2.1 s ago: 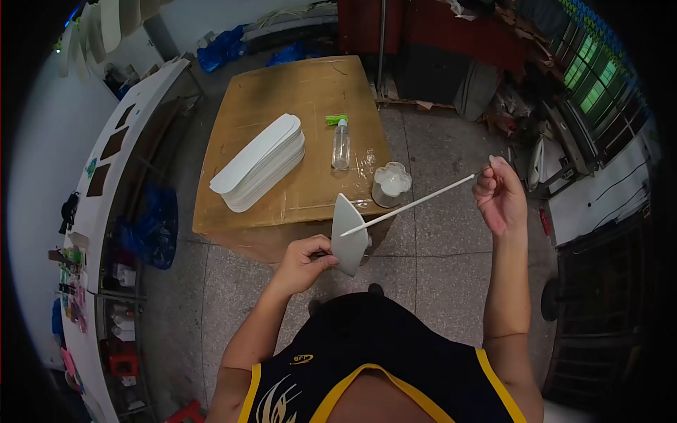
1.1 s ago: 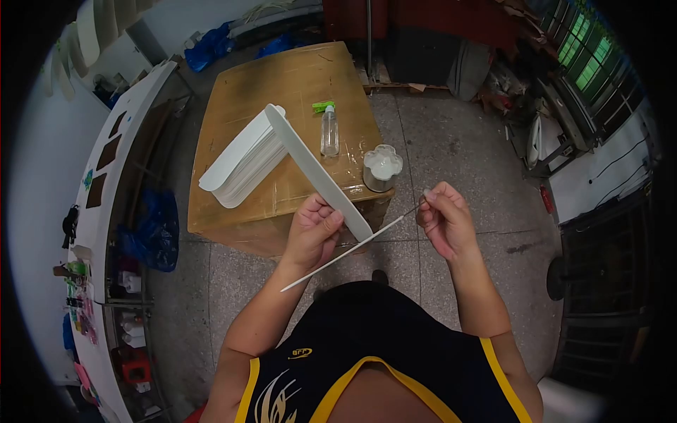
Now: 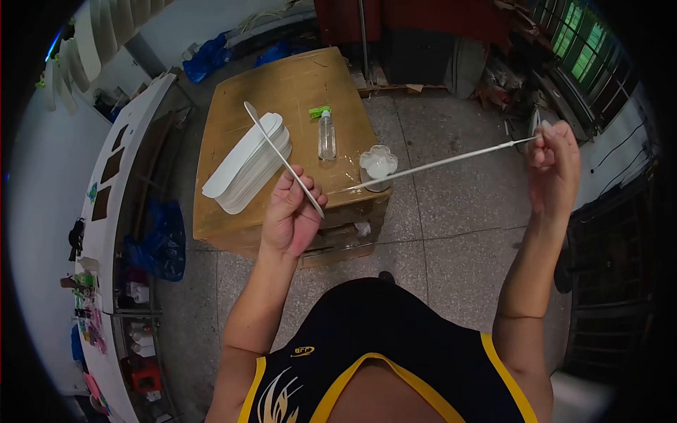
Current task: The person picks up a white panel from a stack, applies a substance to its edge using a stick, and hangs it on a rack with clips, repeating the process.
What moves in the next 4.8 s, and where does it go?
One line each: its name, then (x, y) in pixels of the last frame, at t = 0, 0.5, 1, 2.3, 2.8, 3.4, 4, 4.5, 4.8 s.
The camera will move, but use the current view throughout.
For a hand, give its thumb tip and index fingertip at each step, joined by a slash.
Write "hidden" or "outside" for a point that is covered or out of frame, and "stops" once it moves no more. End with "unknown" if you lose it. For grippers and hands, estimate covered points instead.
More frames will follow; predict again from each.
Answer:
thin white-coated applicator stick: (436, 164) (374, 158) (365, 166) (365, 166) (365, 166) (378, 155) (377, 150) (409, 117) (395, 128)
white rounded panel: (284, 161) (252, 149) outside hidden outside hidden hidden hidden hidden
white rounded panel: (241, 153) (241, 153) (241, 153) (241, 153) (250, 145) (220, 127) (233, 191) (281, 198) (316, 205)
left hand: (293, 186)/(296, 168) (265, 195)/(271, 172) (136, 56)/(148, 34) (132, 67)/(135, 59) (239, 176)/(229, 167) (220, 161)/(198, 145) (261, 222)/(253, 204) (301, 234)/(300, 224) (320, 241)/(321, 232)
right hand: (550, 126)/(550, 136) (382, 140)/(388, 132) unknown

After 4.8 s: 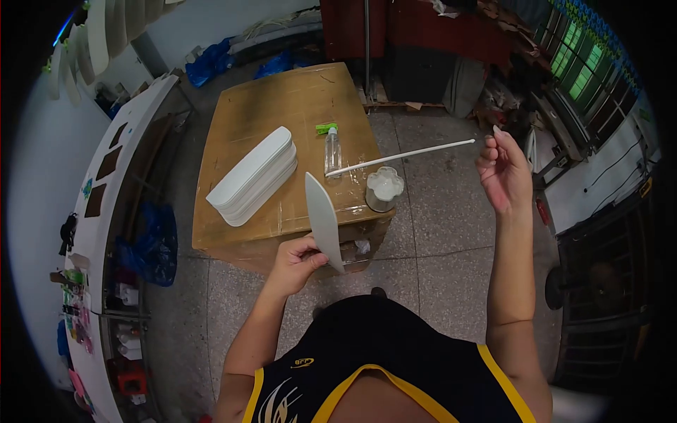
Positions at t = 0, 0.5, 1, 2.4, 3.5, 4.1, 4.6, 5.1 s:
thin white-coated applicator stick: (407, 154) (401, 164) (402, 172) (357, 264) (444, 166) (388, 179) stops
white rounded panel: (323, 222) (335, 232) (339, 235) (322, 198) (263, 167) (401, 41) outside outside
left hand: (327, 258)/(328, 249) (334, 266)/(335, 259) (336, 268)/(339, 261) (345, 239)/(345, 224) (282, 216)/(284, 211) (355, 90)/(361, 75) outside outside
right hand: (501, 132)/(500, 137) (492, 140)/(491, 142) (491, 147)/(490, 149) (437, 213)/(442, 218) (516, 131)/(523, 145) (553, 48)/(548, 45) unknown

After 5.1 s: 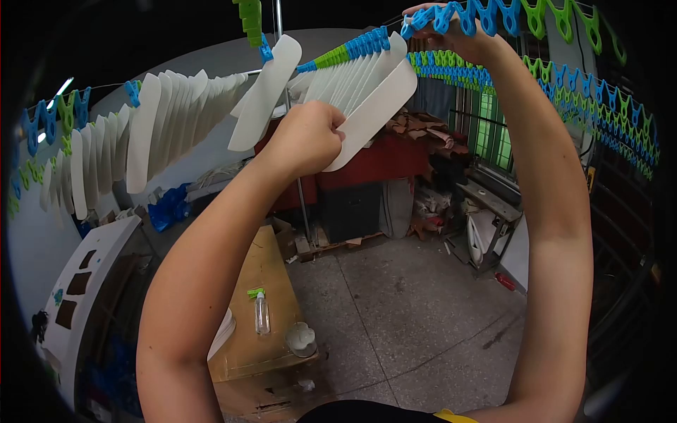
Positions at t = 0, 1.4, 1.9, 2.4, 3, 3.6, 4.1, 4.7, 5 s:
thin white-coated applicator stick: (303, 333) (303, 333) (303, 333) (303, 333) (303, 333) (303, 333) (300, 329) (301, 331) (300, 313)
white rounded panel: (371, 114) (389, 83) (387, 76) hidden hidden hidden hidden hidden hidden
white rounded panel: (206, 334) (206, 334) (206, 334) (195, 327) (175, 314) (170, 347) (175, 367) (206, 366) (216, 367)
blue plastic clip: (414, 23) (401, 35) hidden hidden hidden hidden hidden hidden hidden
left hand: (337, 134)/(342, 128) (345, 105)/(337, 97) (225, 287)/(220, 277) (194, 343)/(184, 343) (174, 342)/(160, 327) (186, 378)/(180, 368) (200, 390)/(196, 378) (228, 392)/(226, 387) (237, 393)/(236, 386)
right hand: (432, 18)/(431, 11) (414, 12)/outside (375, 45)/(363, 38) (381, 234)/(373, 221) (299, 317)/(300, 308) (297, 315)/(305, 315) (301, 324)/(307, 320) (300, 325)/(307, 321) (310, 271)/(322, 272)

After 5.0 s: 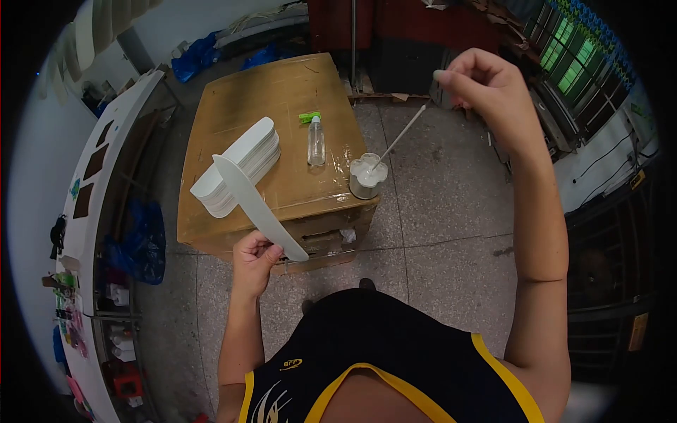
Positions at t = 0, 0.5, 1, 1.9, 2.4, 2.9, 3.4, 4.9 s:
thin white-coated applicator stick: (400, 136) (389, 138) (380, 151) (381, 164) (379, 185) (354, 222) (339, 258) (375, 164)
white rounded panel: (256, 209) (299, 217) (317, 228) (323, 234) (319, 230) (314, 212) (302, 189) (266, 110)
left hand: (280, 246)/(279, 236) (303, 256)/(305, 247) (312, 264)/(313, 258) (317, 268)/(319, 261) (318, 266)/(321, 259) (321, 256)/(322, 248) (323, 230)/(323, 214) (246, 169)/(246, 159)
right hand: (444, 79)/(453, 87) (489, 106)/(489, 112) (471, 114)/(472, 118) (468, 125)/(468, 130) (463, 137)/(466, 144) (436, 164)/(441, 170) (412, 194)/(419, 198) (390, 140)/(396, 132)

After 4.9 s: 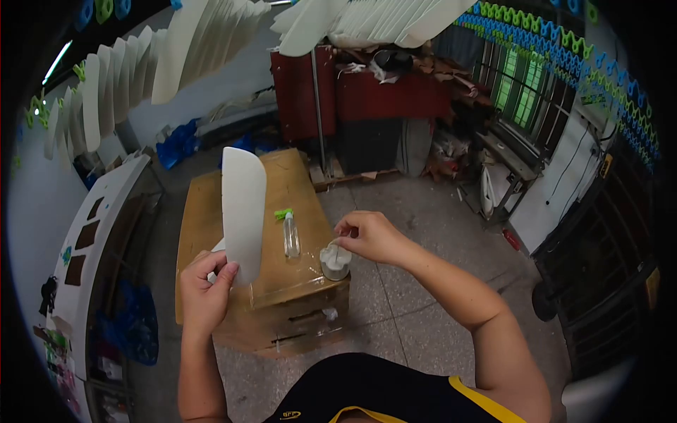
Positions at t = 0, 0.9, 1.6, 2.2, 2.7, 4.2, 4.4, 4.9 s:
thin white-coated applicator stick: (337, 252) (341, 249) (341, 249) (341, 249) (341, 249) (335, 246) (342, 232) (348, 227)
white rounded panel: (243, 215) (467, 35) (464, 27) (459, 24) (455, 17) hidden hidden hidden
white rounded panel: (217, 251) (217, 251) (217, 251) (217, 251) (217, 251) (221, 286) (237, 286) (290, 297)
left hand: (232, 266)/(231, 258) (448, 38)/(442, 32) (454, 29)/(451, 26) (434, 41)/(423, 29) (262, 200)/(252, 189) (248, 318)/(238, 301) (263, 321)/(258, 306) (296, 331)/(297, 320)
right hand: (345, 230)/(349, 222) outside outside outside (502, 15)/(503, 9) (343, 229)/(350, 226) (371, 182)/(380, 184) (427, 181)/(426, 187)

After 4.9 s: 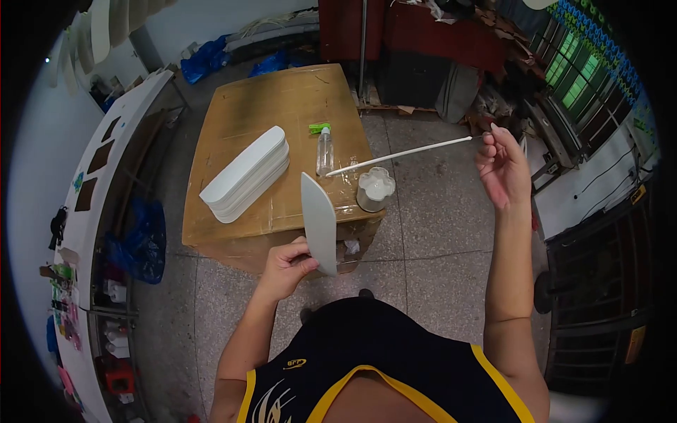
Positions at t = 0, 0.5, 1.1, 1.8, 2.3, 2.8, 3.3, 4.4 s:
thin white-coated applicator stick: (404, 153) (394, 162) (394, 169) (387, 206) (350, 260) (346, 271) (336, 276) (436, 162)
white rounded panel: (319, 223) (330, 233) (334, 238) (333, 232) (327, 206) (324, 193) (331, 199) (283, 195)
left hand: (319, 264)/(322, 251) (322, 270)/(327, 256) (325, 272)/(330, 259) (328, 272)/(333, 260) (339, 257)/(341, 244) (341, 237)/(342, 220) (348, 228)/(347, 213) (295, 240)/(305, 215)
right hand: (500, 128)/(499, 134) (485, 135)/(483, 137) (481, 140)/(481, 143) (471, 164)/(472, 169) (429, 206)/(434, 210) (425, 217)/(430, 220) (416, 226)/(421, 229) (520, 124)/(525, 135)

